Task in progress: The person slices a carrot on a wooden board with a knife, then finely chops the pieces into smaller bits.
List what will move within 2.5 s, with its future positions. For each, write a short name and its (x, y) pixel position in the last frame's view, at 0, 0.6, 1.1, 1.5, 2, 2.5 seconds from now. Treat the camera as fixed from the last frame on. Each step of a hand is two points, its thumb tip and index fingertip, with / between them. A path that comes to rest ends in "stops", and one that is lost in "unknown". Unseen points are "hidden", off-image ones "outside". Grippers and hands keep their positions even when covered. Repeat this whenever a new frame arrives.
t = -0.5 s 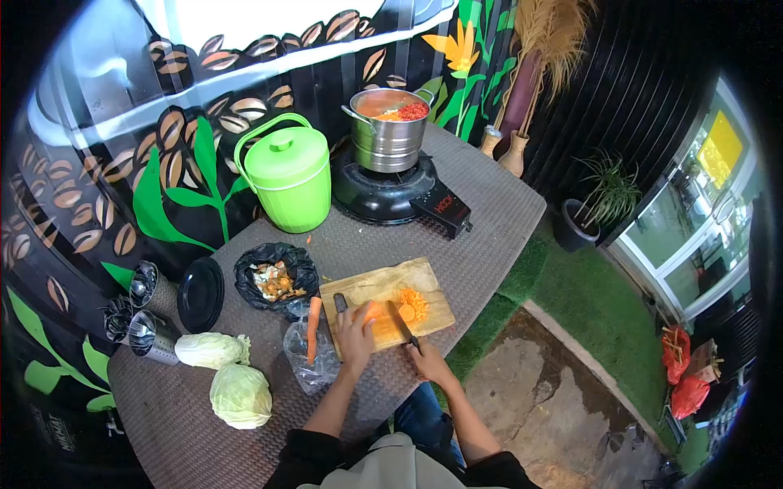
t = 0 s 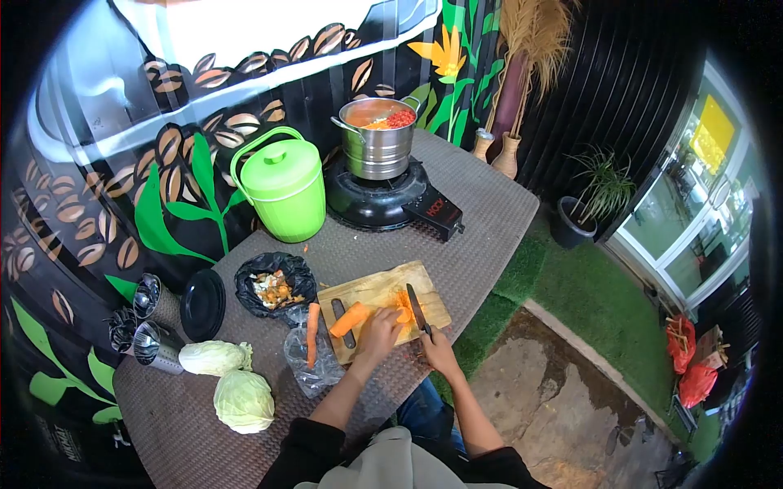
black-handled kitchen knife: (417, 311) (413, 332) (413, 315) (411, 315) stops
small stack of carrot slices: (399, 315) (388, 319) (386, 327) (394, 316) stops
left hand: (402, 327)/(401, 312) (385, 314)/(383, 311) (388, 332)/(384, 322) (399, 325)/(398, 315) stops

